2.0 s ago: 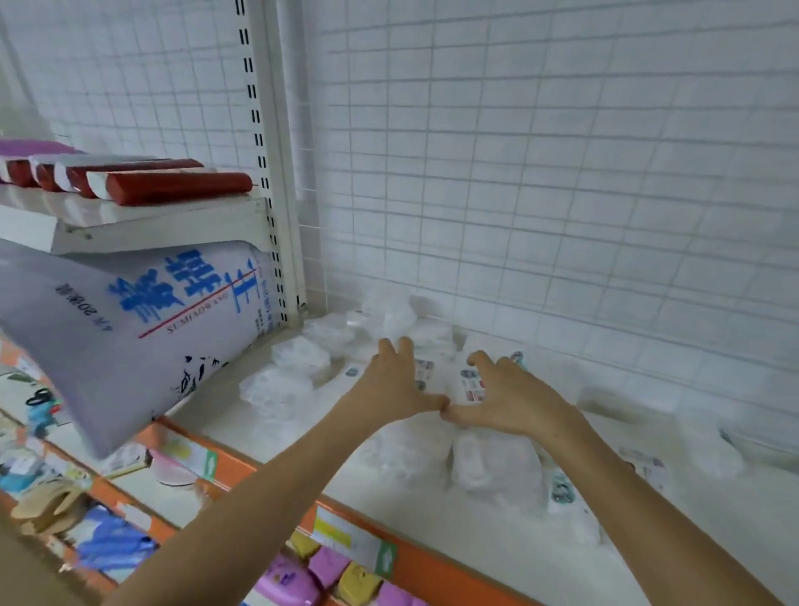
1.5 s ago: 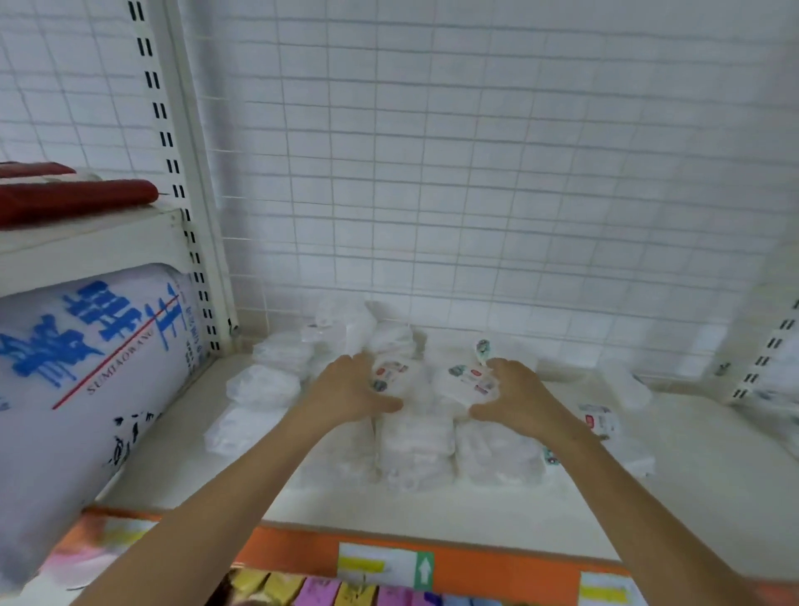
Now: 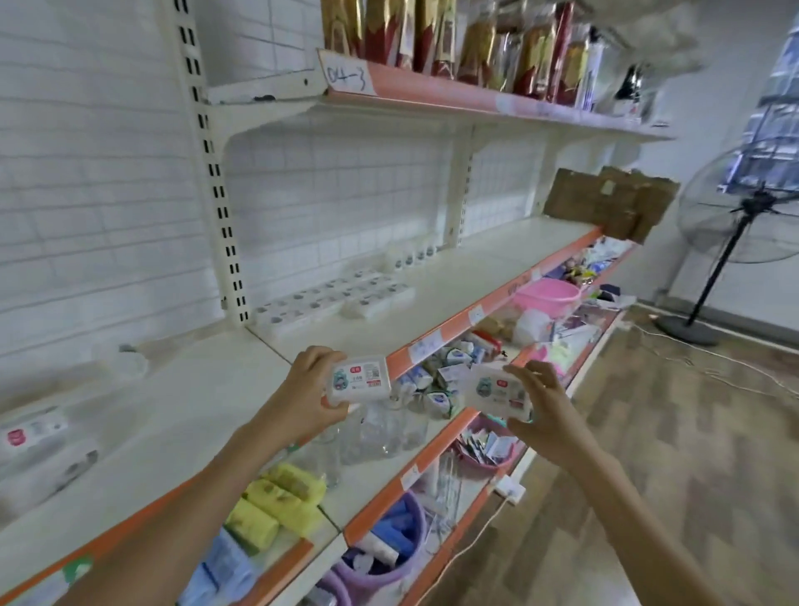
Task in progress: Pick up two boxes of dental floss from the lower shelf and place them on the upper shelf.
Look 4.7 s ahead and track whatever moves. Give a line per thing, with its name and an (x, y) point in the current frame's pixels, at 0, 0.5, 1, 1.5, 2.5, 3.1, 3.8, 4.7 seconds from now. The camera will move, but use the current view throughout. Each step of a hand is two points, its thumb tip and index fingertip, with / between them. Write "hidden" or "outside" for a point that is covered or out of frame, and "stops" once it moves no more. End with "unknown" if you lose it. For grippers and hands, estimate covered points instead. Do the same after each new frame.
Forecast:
clear dental floss box: (360, 379) (403, 311) (346, 283) (285, 328) (305, 330) stops
clear dental floss box: (498, 392) (508, 301) (419, 267) (335, 317) (339, 314) stops
left hand: (349, 402)/(345, 350) (403, 323)/(393, 290) (352, 296)/(339, 267) (301, 334)/(266, 320) (313, 336)/(296, 322) (327, 357)/(313, 349) outside unknown
right hand: (505, 422)/(504, 363) (516, 320)/(511, 282) (427, 279)/(418, 249) (350, 322)/(326, 299) (353, 317)/(342, 312) (415, 311)/(399, 297) (410, 522)/(363, 502) outside

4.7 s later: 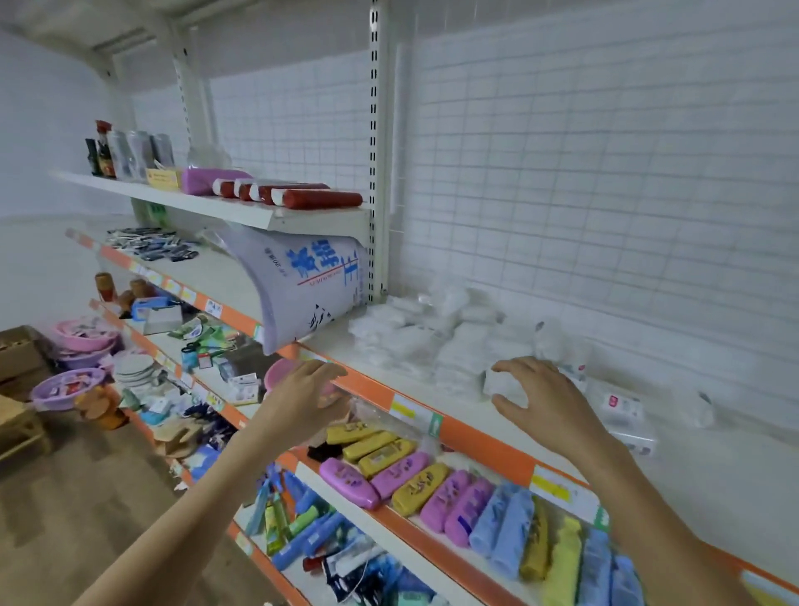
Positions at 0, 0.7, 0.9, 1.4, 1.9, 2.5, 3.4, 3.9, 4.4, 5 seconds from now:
clear dental floss box: hidden (402, 298) (402, 298) (398, 302) (395, 310) (396, 309) (442, 308) (639, 454) outside outside
clear dental floss box: hidden (428, 328) (429, 330) (427, 332) (423, 331) (426, 328) (526, 348) outside hidden hidden
left hand: (348, 393)/(348, 368) (369, 307)/(388, 287) (370, 316)/(401, 302) (388, 306)/(399, 297) (384, 303)/(393, 301) (387, 321)/(396, 298) (428, 322)/(440, 290) (613, 470)/(645, 422) outside outside
right hand: (493, 393)/(491, 363) (436, 328)/(431, 315) (435, 336)/(429, 319) (439, 341)/(437, 330) (422, 334)/(432, 324) (425, 339)/(432, 318) (512, 366)/(542, 331) outside unknown

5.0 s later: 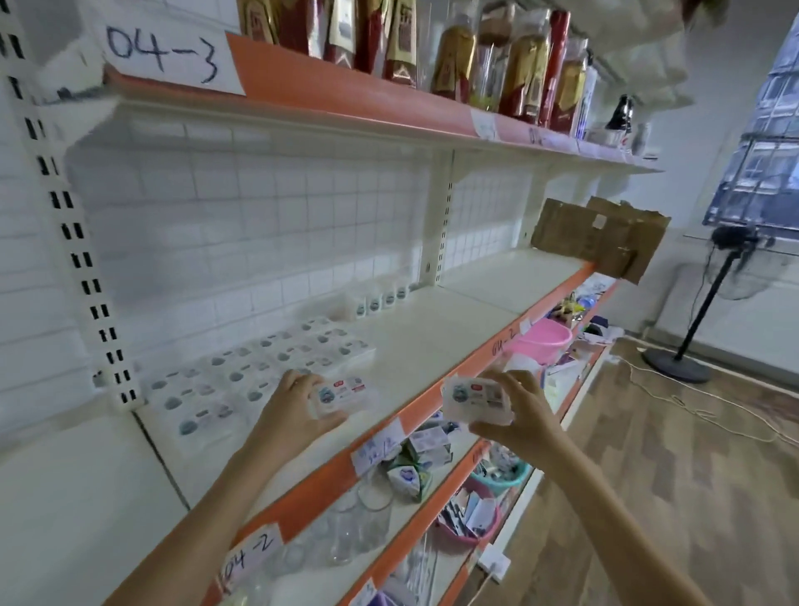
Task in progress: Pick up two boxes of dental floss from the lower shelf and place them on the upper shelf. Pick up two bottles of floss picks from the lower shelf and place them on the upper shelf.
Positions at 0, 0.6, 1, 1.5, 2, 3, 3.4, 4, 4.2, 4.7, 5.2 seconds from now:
clear dental floss box: (477, 399) (389, 360) (372, 365) stops
left hand: (349, 409)/(325, 370) (358, 393)/(328, 365) (347, 397)/(311, 376) (341, 398)/(314, 391) (348, 399)/(314, 376) unknown
right hand: (472, 425)/(479, 370) (399, 377)/(385, 344) (387, 376)/(373, 347) (384, 373)/(375, 353) (413, 355)/(400, 333) outside unknown

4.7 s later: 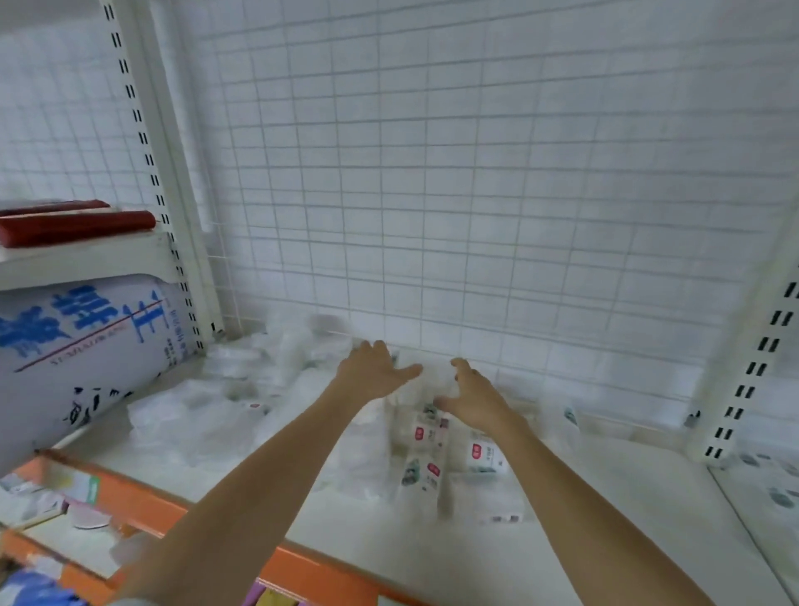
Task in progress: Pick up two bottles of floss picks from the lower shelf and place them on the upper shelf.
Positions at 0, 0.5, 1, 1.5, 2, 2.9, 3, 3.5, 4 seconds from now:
small floss pick bottle: hidden (396, 331) (367, 322) (340, 318) (347, 325) outside outside hidden outside
small floss pick bottle: hidden (451, 375) (409, 354) (406, 349) (435, 371) outside hidden hidden hidden
left hand: (422, 366)/(383, 347) (410, 335)/(395, 332) (358, 313)/(364, 322) (334, 319)/(352, 324) (346, 319)/(357, 323) outside outside unknown
right hand: (430, 400)/(451, 358) (432, 357)/(458, 346) (400, 336)/(406, 331) (390, 330)/(400, 325) (412, 336)/(428, 347) outside unknown

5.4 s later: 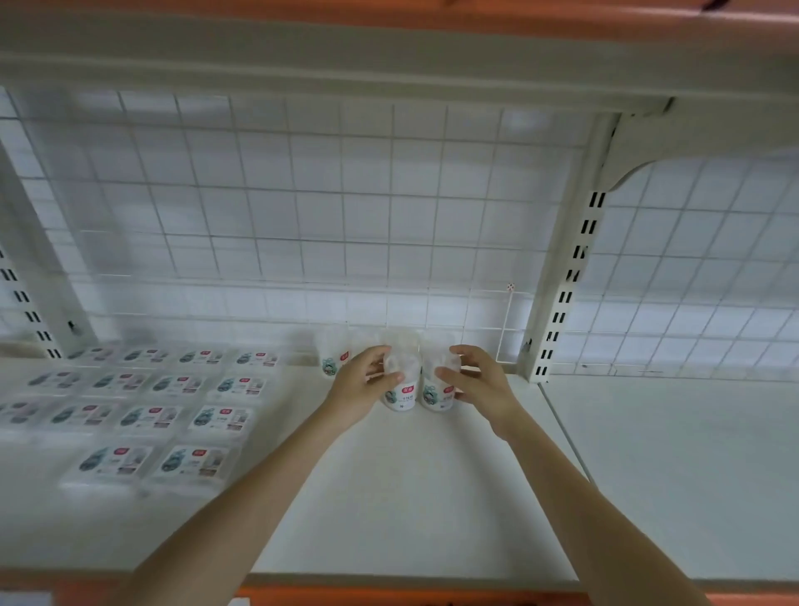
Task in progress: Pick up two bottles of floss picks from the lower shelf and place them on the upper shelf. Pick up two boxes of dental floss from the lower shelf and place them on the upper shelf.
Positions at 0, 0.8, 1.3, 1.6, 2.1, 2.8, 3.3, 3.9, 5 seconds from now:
left hand: (401, 375)/(394, 350) (395, 381)/(375, 346) (294, 569)/(288, 525) outside unknown
right hand: (436, 370)/(447, 353) (439, 394)/(469, 359) (502, 581)/(501, 507) outside unknown

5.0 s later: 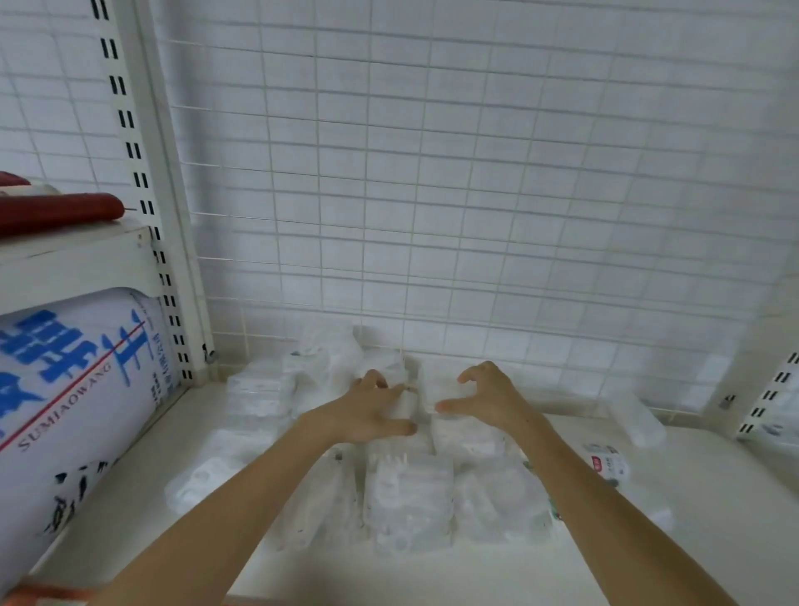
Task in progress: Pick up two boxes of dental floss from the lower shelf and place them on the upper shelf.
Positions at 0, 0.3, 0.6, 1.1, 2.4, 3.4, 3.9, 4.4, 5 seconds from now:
clear dental floss box: (395, 397) (387, 383) (377, 381) (362, 372) (380, 399) outside outside outside outside
clear dental floss box: (447, 391) (447, 393) (449, 392) (477, 382) (465, 405) outside outside outside outside
left hand: (419, 422)/(410, 381) (383, 350)/(394, 371) (359, 342)/(377, 369) (370, 373)/(345, 351) (380, 412)/(383, 374) outside outside outside outside
right hand: (434, 402)/(456, 377) (457, 370)/(462, 390) (445, 400)/(450, 385) (486, 342)/(483, 369) (447, 436)/(486, 389) outside outside outside outside

